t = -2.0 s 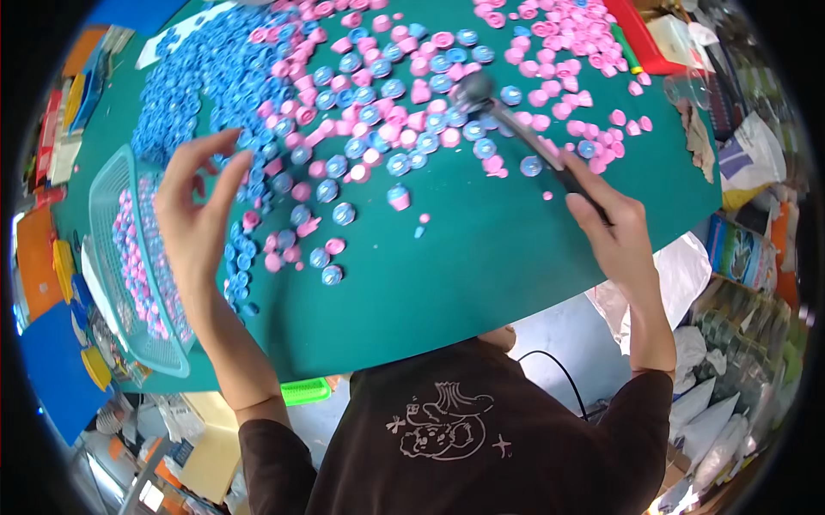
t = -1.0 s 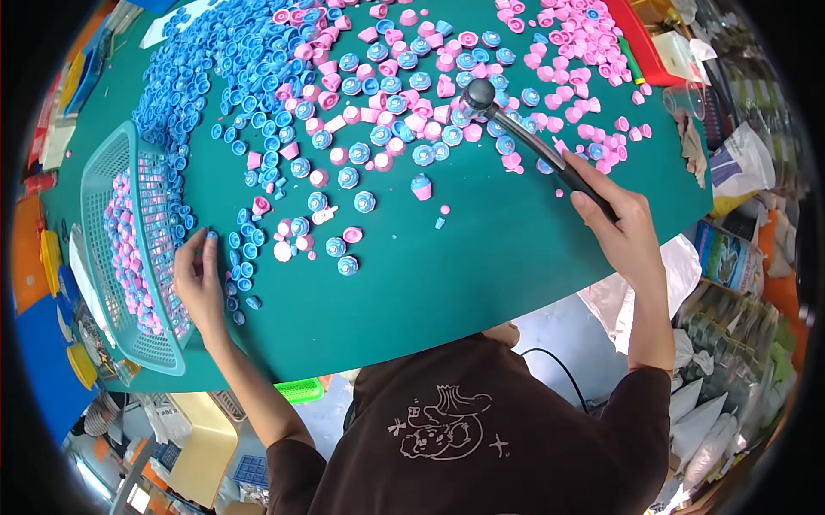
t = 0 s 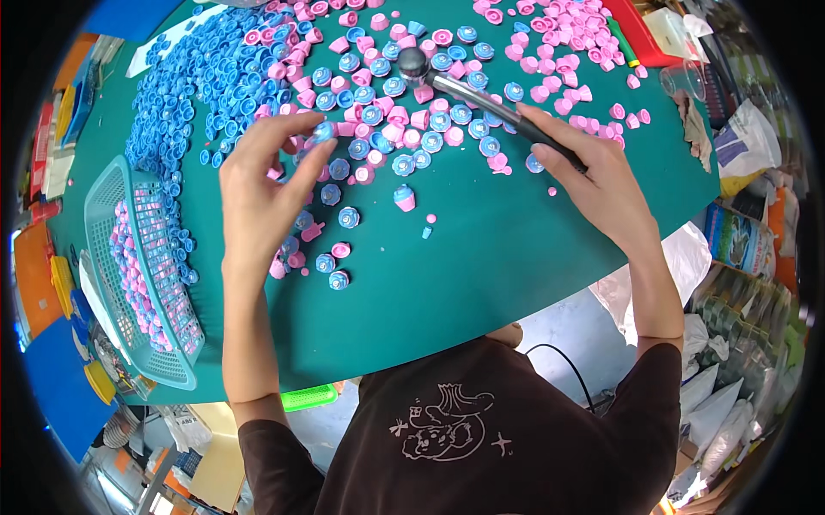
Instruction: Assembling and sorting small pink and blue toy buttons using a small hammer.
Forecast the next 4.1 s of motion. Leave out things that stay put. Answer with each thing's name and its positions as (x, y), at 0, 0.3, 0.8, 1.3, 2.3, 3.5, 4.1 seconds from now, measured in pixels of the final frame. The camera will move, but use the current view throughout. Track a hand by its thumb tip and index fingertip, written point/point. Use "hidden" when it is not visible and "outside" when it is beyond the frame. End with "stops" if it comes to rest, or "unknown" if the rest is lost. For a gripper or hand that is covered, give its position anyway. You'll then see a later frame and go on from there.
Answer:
small hammer with black handle: (490, 106) (512, 110) (532, 113) (507, 116) (516, 139) (477, 136) (477, 105)
blue toy cap: (324, 131) (382, 104) (433, 90) (433, 88) hidden hidden hidden
blue toy cap: hidden hidden hidden hidden (209, 235) (276, 166) (373, 109)
left hand: (328, 145)/(316, 123) (383, 119)/(374, 94) (432, 100)/(428, 77) (389, 89)/(380, 60) (208, 236)/(203, 230) (280, 180)/(268, 158) (377, 120)/(371, 95)
right hand: (540, 153)/(526, 108) (555, 157)/(542, 116) (567, 164)/(559, 123) (553, 161)/(546, 115) (557, 189)/(548, 144) (533, 180)/(511, 133) (523, 156)/(508, 110)

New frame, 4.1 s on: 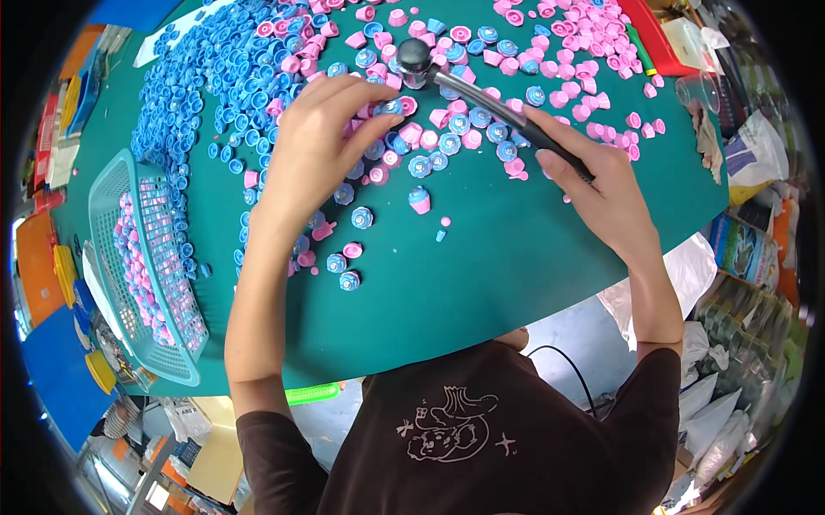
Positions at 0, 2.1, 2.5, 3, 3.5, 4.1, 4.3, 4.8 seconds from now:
small hammer with black handle: (495, 108) (506, 119) (537, 112) (532, 131) (528, 130) (539, 114) (559, 122) (540, 133)
blue toy cap: hidden (244, 247) (333, 150) (430, 104) (431, 106) hidden hidden hidden
left hand: (393, 119)/(388, 94) (243, 254)/(233, 246) (331, 168)/(314, 142) (436, 114)/(422, 91) (430, 114)/(415, 89) (221, 257)/(214, 251) (209, 251)/(203, 245) (234, 284)/(225, 277)
right hand: (541, 163)/(526, 115) (558, 169)/(543, 122) (573, 167)/(566, 123) (565, 179)/(561, 134) (562, 181)/(557, 132) (570, 170)/(565, 126) (587, 183)/(585, 136) unknown

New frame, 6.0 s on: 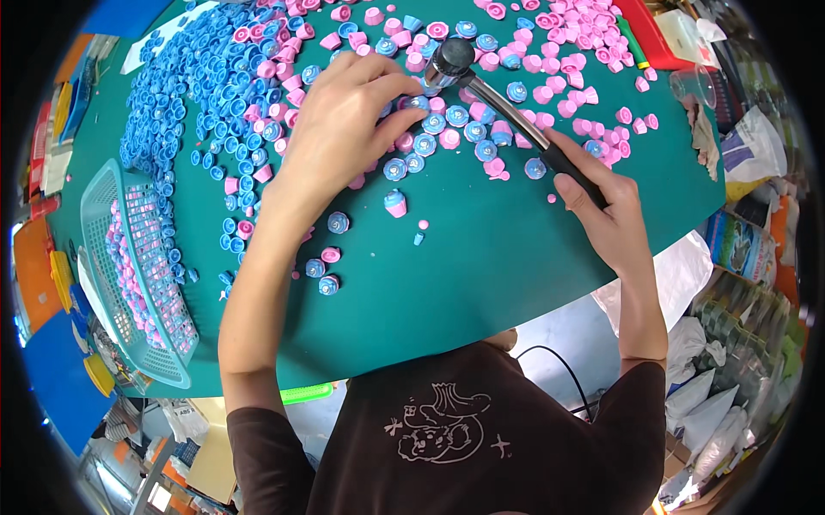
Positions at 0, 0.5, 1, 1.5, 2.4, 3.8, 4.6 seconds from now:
small hammer with black handle: (522, 122) (500, 130) (478, 138) (558, 100) (513, 151) (514, 142) (557, 97)
blue toy cap: hidden hidden hidden hidden (220, 272) (397, 108) hidden
left hand: (413, 115)/(410, 91) (403, 114)/(399, 92) (328, 122)/(312, 93) (223, 294)/(216, 287) (221, 276)/(211, 269) (396, 120)/(390, 96) (200, 265)/(191, 258)

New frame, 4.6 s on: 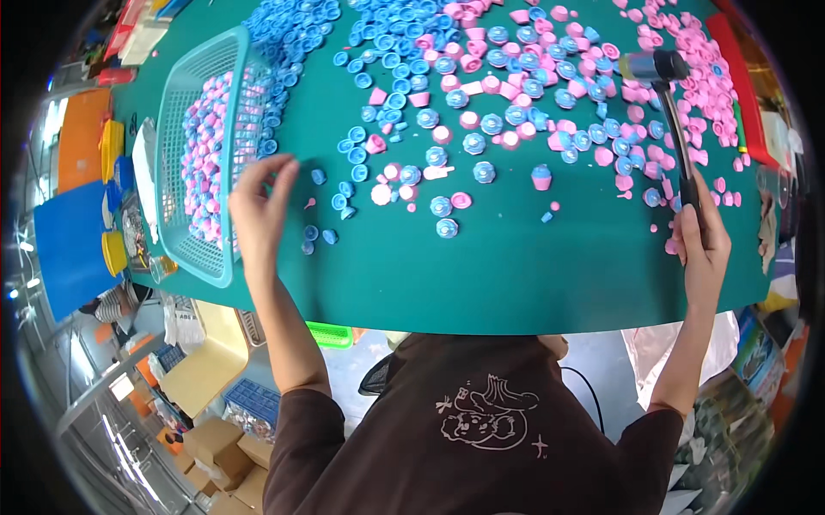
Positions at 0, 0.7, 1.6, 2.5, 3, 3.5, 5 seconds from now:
small hammer with black handle: (679, 144) (691, 202) (684, 165) (668, 161) (685, 159) (693, 159) (691, 149)
blue toy cap: (318, 176) (301, 188) (611, 84) (618, 99) hidden hidden hidden
left hand: (295, 166)/(286, 156) (295, 191)/(289, 179) (603, 95)/(599, 69) (617, 110)/(614, 83) (409, 47)/(399, 32) (357, 63)/(349, 53) (609, 76)/(610, 59)
right hand: (684, 204)/(689, 166) (695, 251)/(704, 217) (688, 213)/(695, 180) (675, 214)/(683, 179) (688, 209)/(699, 174) (692, 207)/(699, 176) (695, 193)/(700, 163)

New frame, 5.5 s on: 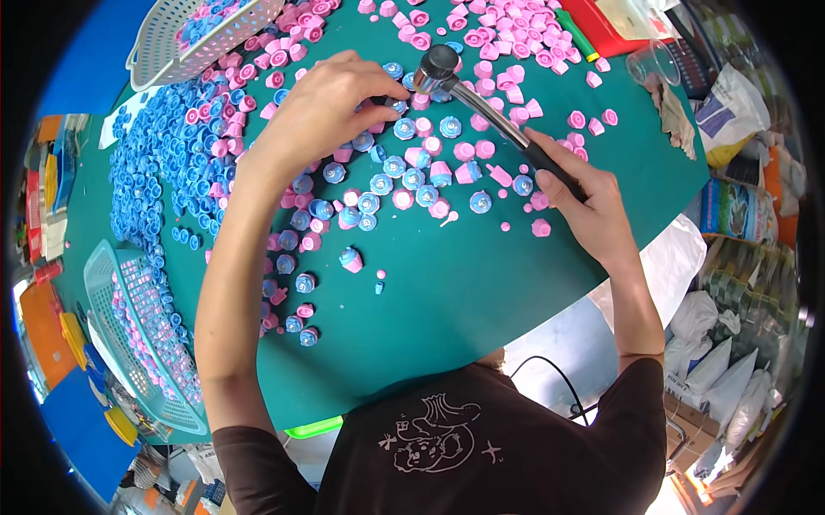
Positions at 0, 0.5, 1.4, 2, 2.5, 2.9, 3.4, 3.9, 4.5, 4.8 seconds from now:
small hammer with black handle: (505, 125) (465, 130) (462, 99) (463, 75) (492, 90) (488, 91) (477, 90) (476, 82) (434, 68) (481, 53)
blue toy cap: hidden hidden (191, 240) (297, 95) (365, 79) (362, 74) (371, 71) (359, 64) stops
left hand: (391, 113)/(399, 94) (235, 142)/(226, 123) (191, 251)/(183, 243) (297, 111)/(283, 92) (365, 84)/(354, 70) (365, 82)/(354, 66) (376, 80)/(361, 62) (365, 74)/(350, 55) (332, 70)/(317, 41) (299, 78)/(280, 56)
right hand: (536, 176)/(531, 134) (518, 177)/(508, 131) (508, 142)/(494, 97) (501, 122)/(491, 80) (529, 138)/(521, 97) (525, 141)/(516, 99) (515, 138)/(507, 95) (513, 127)/(505, 86) (488, 106)/(472, 62) (521, 116)/(509, 68)

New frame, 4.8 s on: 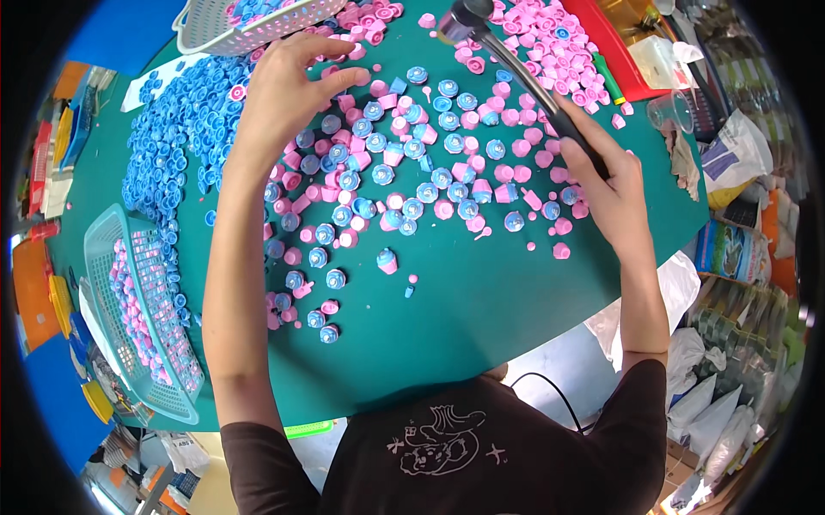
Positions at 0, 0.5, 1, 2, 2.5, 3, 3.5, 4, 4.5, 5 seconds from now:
small hammer with black handle: (534, 88) (502, 259) (478, 273) (516, 256) (508, 249) (505, 255) (500, 250) (445, 216) (488, 215) (464, 298)
blue toy cap: hidden hidden hidden hidden hidden hidden (233, 264) (255, 270) (327, 292) (359, 304)
left hand: (362, 76)/(343, 51) (199, 224)/(197, 214) (234, 239)/(228, 230) (370, 315)/(356, 290) (247, 271)/(236, 262) (236, 280)/(225, 272) (240, 272)/(225, 263) (262, 276)/(246, 264) (334, 301)/(324, 284) (366, 314)/(357, 302)
right hand: (560, 148)/(555, 105) (524, 299)/(522, 267) (505, 309)/(507, 276) (524, 298)/(524, 269) (524, 292)/(526, 260) (521, 299)/(525, 266) (517, 295)/(519, 264) (483, 254)/(480, 218) (515, 269)/(511, 234) (493, 338)/(489, 300)

